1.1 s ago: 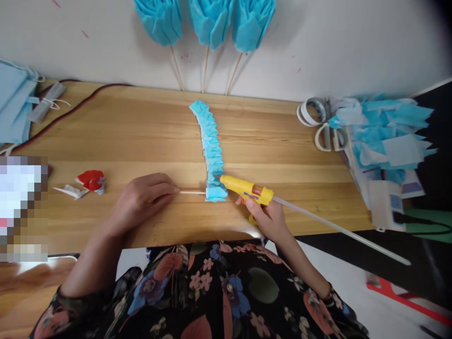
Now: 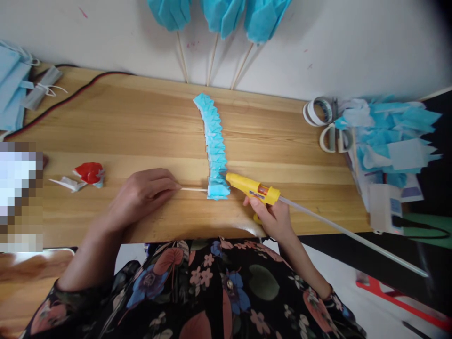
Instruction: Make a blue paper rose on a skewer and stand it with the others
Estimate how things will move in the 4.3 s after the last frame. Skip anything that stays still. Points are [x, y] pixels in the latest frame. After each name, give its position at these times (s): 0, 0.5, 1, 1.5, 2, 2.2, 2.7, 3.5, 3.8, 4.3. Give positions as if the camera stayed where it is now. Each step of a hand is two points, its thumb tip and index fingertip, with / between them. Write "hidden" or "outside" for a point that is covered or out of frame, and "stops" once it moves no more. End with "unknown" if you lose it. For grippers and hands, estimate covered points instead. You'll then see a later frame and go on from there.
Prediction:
yellow hot glue gun: [254, 190] [255, 190] [263, 190] [286, 187] [279, 188] [274, 187] [255, 181] stops
right hand: [249, 197]/[245, 207] [251, 197]/[248, 206] [260, 199]/[253, 198] [290, 195]/[270, 198] [278, 195]/[262, 194] [272, 193]/[258, 193] [252, 188]/[241, 195] [249, 188]/[241, 196] stops

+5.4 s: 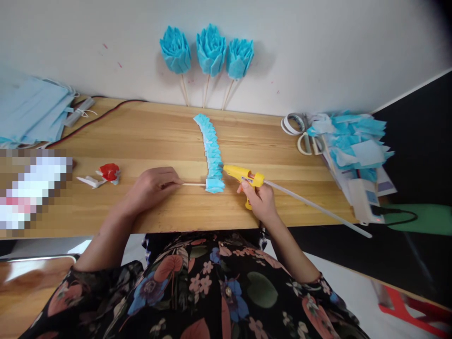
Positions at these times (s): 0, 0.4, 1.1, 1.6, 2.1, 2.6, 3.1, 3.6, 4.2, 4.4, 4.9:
yellow hot glue gun: [244, 176] [243, 177] [267, 181] [267, 180] [268, 179] [268, 180] stops
right hand: [242, 182]/[239, 194] [241, 183]/[239, 193] [269, 184]/[255, 188] [267, 184]/[255, 186] [268, 184]/[254, 187] [268, 184]/[254, 187] [267, 184]/[253, 188] [267, 184]/[253, 188] stops

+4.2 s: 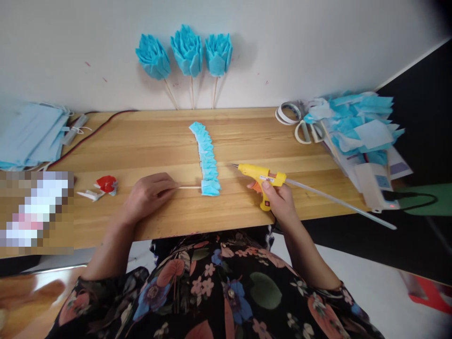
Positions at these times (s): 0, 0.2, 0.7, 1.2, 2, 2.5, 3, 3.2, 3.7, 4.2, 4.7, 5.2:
yellow hot glue gun: [262, 175] [262, 175] [260, 176] [258, 176] [258, 177] [258, 177] [270, 163] [271, 163] [260, 171] [256, 168] [255, 171] [251, 185]
right hand: [261, 181]/[250, 185] [260, 181]/[249, 185] [259, 181]/[248, 186] [257, 182]/[247, 187] [256, 182]/[246, 188] [256, 182]/[246, 188] [284, 164]/[255, 170] [273, 166]/[253, 167] [251, 183]/[246, 184] [247, 178]/[243, 180] [246, 180]/[242, 184] [244, 194]/[235, 192]

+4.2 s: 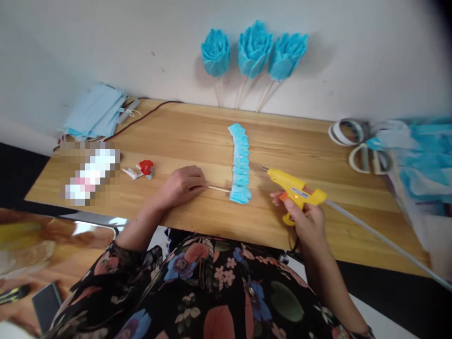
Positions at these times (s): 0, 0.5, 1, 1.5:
yellow hot glue gun: [295, 188] [293, 190] [284, 204] [283, 195]
right hand: [282, 197]/[276, 197] [280, 198]/[274, 200] [274, 212]/[264, 207] [277, 204]/[265, 204]

